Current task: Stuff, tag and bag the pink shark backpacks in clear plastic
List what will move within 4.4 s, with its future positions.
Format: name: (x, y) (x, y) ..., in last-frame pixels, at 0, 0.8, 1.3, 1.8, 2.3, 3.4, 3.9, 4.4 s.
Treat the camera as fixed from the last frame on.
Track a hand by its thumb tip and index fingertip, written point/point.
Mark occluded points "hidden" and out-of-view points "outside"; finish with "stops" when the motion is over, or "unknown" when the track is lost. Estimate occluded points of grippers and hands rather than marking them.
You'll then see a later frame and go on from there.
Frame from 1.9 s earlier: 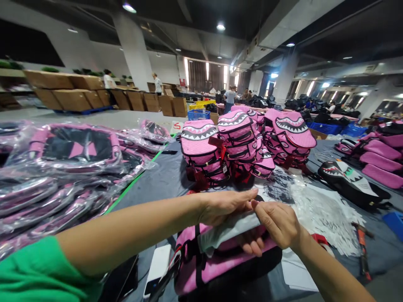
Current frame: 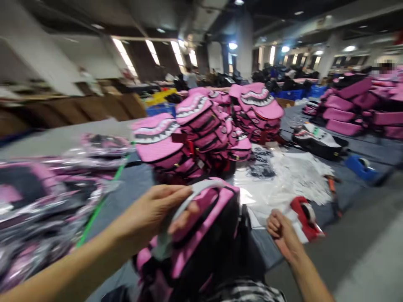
pink shark backpack: hidden (173, 274) (181, 276) (187, 253) (181, 248) hidden hidden (177, 200)
white tissue strip: hidden (178, 230) (174, 234) (173, 220) (184, 190) hidden hidden (158, 179)
white tissue sheet: hidden hidden hidden hidden hidden (286, 233) (286, 233) (282, 225)
right hand: (271, 209)/(275, 222) (180, 222)/(201, 220) (183, 223)/(190, 224) (203, 237)/(208, 201) (187, 231)/(196, 193) (294, 245)/(291, 246) (277, 232)/(279, 239) (271, 224)/(271, 228)

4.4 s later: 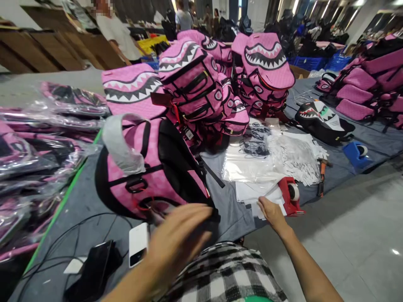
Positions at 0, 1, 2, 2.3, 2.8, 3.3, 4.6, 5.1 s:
pink shark backpack: (154, 168) (154, 168) (154, 168) (154, 168) (154, 168) (154, 168) (151, 166) (142, 169)
white tissue sheet: (268, 204) (220, 225) (180, 231) (184, 216) (159, 201) (150, 215) (142, 213) (136, 211)
left hand: (202, 225)/(207, 204) (201, 225)/(207, 222) (82, 236)/(112, 219) (125, 240)/(149, 222) (116, 192)/(111, 191) (114, 179)/(123, 186) (108, 184)/(112, 190) (110, 189)/(126, 184)
right hand: (257, 201)/(256, 205) (228, 226)/(230, 212) (171, 207)/(180, 212) (156, 180)/(159, 181) (136, 174)/(160, 171) (121, 167)/(163, 173) (132, 170)/(121, 181) (113, 176)/(109, 177)

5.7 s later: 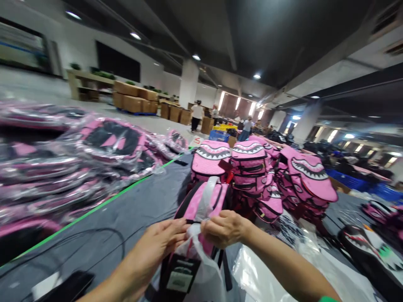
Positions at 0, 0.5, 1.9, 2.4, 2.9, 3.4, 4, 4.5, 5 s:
pink shark backpack: (198, 231) (201, 232) hidden hidden hidden (198, 236) (198, 232) (198, 235) (197, 245)
white tissue sheet: (205, 267) (205, 263) hidden hidden hidden (197, 257) (195, 258) (191, 263) (196, 286)
left hand: (196, 220)/(191, 225) (209, 236)/(197, 240) unknown
right hand: (203, 233)/(209, 234) (198, 238)/(202, 235) outside outside outside (205, 232)/(207, 247) (203, 234)/(207, 249) (200, 246)/(206, 252) (185, 251)/(184, 253)

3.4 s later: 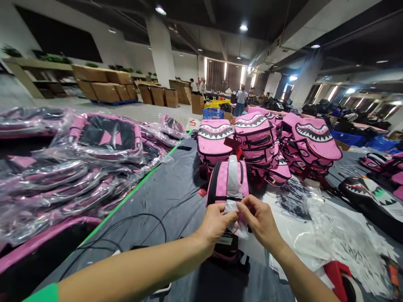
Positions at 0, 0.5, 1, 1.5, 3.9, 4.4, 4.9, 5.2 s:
pink shark backpack: (228, 206) (225, 202) (226, 204) (227, 212) (228, 228) (227, 218) (223, 213) (221, 209)
white tissue sheet: (236, 220) (234, 221) (233, 225) (241, 239) hidden hidden hidden hidden
left hand: (244, 212)/(239, 217) (239, 203)/(237, 218) (237, 208)/(238, 220) (237, 203)/(235, 223) (207, 191)/(207, 198) (201, 189)/(201, 193) (188, 180)/(193, 188) (193, 174)/(196, 178)
right hand: (237, 201)/(241, 212) (234, 203)/(240, 213) (234, 212)/(240, 216) (225, 218)/(223, 219) (194, 248)/(197, 237) (201, 195)/(202, 195) (205, 190)/(204, 192) (201, 182)/(197, 181)

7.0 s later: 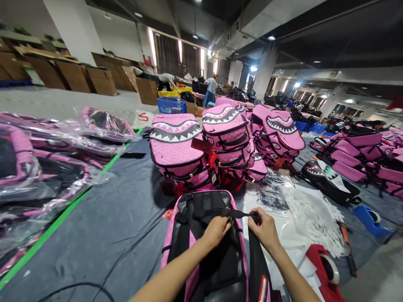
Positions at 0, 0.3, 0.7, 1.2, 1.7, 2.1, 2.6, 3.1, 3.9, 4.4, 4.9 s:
pink shark backpack: (208, 247) (209, 265) (202, 249) (204, 232) (208, 248) (208, 237) (206, 237) (207, 238) (203, 248) (204, 252) (207, 262)
left hand: (233, 222)/(236, 222) (227, 215)/(230, 212) (225, 249)/(225, 261) (186, 189)/(184, 193) (198, 216)/(196, 207) (201, 208)/(197, 208) (212, 223)/(206, 208) (209, 219)/(202, 206) outside (206, 273)/(212, 257) (206, 270)/(209, 249)
right hand: (246, 219)/(248, 219) (228, 209)/(230, 204) (215, 201)/(215, 194) (214, 203)/(213, 192) (218, 213)/(216, 206) (214, 209)/(214, 207) (216, 205)/(213, 200) (220, 199)/(219, 191) (208, 257)/(206, 240) outside outside

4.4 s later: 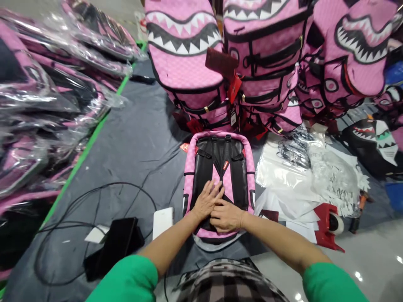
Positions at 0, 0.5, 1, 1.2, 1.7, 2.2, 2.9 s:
pink shark backpack: (219, 186) (221, 193) (225, 197) (222, 192) (226, 196) stops
clear plastic bag: (285, 168) (285, 168) (285, 168) (285, 168) (286, 169) (290, 168) (242, 192)
left hand: (220, 200)/(226, 191) (220, 197)/(223, 184) (221, 189)/(220, 173) (222, 190)/(222, 176) (230, 207)/(234, 195) (231, 205)/(234, 192) (215, 216)/(215, 216)
right hand: (214, 228)/(214, 226) (217, 222)/(214, 217) (232, 191)/(235, 177) (229, 192)/(234, 177) (270, 172)/(272, 174) (293, 162)/(289, 166) (218, 226)/(219, 216)

